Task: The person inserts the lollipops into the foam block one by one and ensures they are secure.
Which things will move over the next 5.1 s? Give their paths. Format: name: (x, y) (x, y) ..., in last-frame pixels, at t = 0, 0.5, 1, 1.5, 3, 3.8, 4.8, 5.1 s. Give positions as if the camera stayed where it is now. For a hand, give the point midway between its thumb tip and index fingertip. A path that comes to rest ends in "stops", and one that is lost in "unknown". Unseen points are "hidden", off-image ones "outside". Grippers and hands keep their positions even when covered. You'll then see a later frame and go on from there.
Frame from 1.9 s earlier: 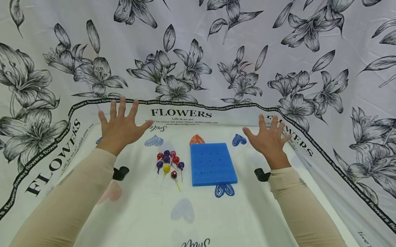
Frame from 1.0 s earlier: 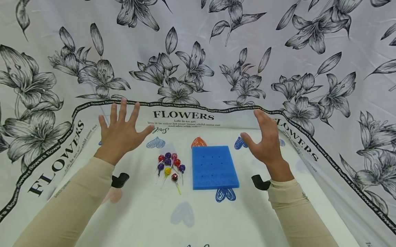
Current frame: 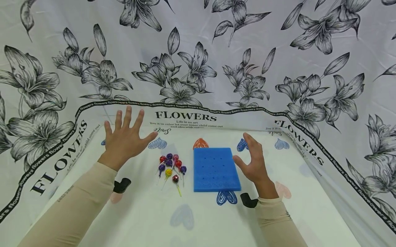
pink lollipop: (176, 158) (176, 158) (176, 158) (176, 158) (176, 158) (176, 158) (176, 153) (171, 140)
left hand: (144, 121) (146, 125) (149, 130) (153, 129) (149, 131) (168, 150) (172, 154) (168, 140)
right hand: (235, 145) (228, 160) (225, 168) (222, 173) stops

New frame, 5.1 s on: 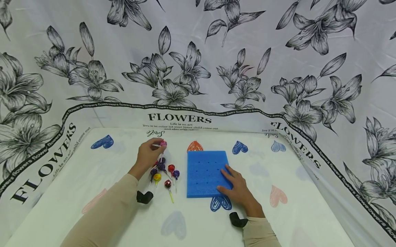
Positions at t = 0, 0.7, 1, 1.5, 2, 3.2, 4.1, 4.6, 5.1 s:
pink lollipop: (163, 144) (173, 129) (180, 130) (201, 137) (210, 145) (216, 154) (216, 158) stops
left hand: (160, 144) (169, 131) (176, 132) (197, 139) (207, 146) (213, 155) (211, 150) (191, 134) (163, 129)

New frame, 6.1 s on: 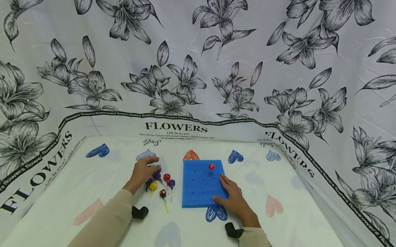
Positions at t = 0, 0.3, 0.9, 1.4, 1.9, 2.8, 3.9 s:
purple lollipop: (158, 169) (158, 169) (156, 166) (154, 154) (168, 146) (197, 152) (203, 162)
left hand: (154, 163) (154, 167) (154, 167) (150, 153) (164, 146) (193, 153) (200, 163)

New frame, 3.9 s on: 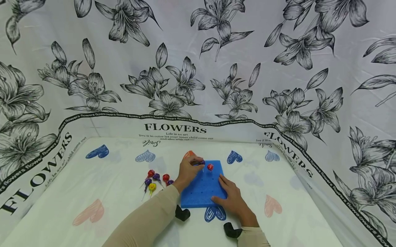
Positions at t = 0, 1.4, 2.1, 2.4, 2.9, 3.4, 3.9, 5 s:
red lollipop: (151, 174) (151, 174) (151, 174) (151, 174) (151, 174) (152, 172) (147, 167) (144, 146)
left hand: (199, 163) (182, 155) (147, 152) (145, 156) (145, 161) (147, 169) (143, 167) (139, 146)

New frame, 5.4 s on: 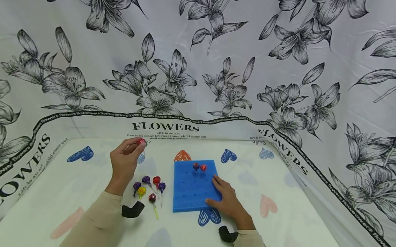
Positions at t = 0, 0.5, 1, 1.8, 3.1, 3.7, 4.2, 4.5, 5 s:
red lollipop: (142, 142) (155, 139) (171, 148) (184, 161) (186, 165) stops
left hand: (137, 142) (150, 141) (166, 150) (179, 160) (182, 165) (183, 167) (181, 165) (177, 163) (160, 154)

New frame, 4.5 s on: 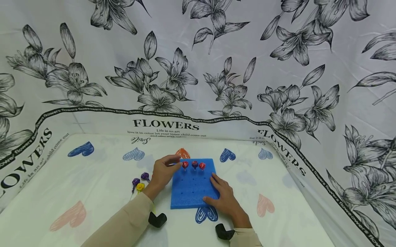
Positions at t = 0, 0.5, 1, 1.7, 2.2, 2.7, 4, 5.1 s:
purple lollipop: (136, 182) (136, 182) (136, 182) (136, 182) (136, 182) (136, 179) (125, 154) (160, 157)
left hand: (176, 160) (159, 151) (136, 150) (126, 164) (132, 173) (131, 175) (118, 153) (153, 159)

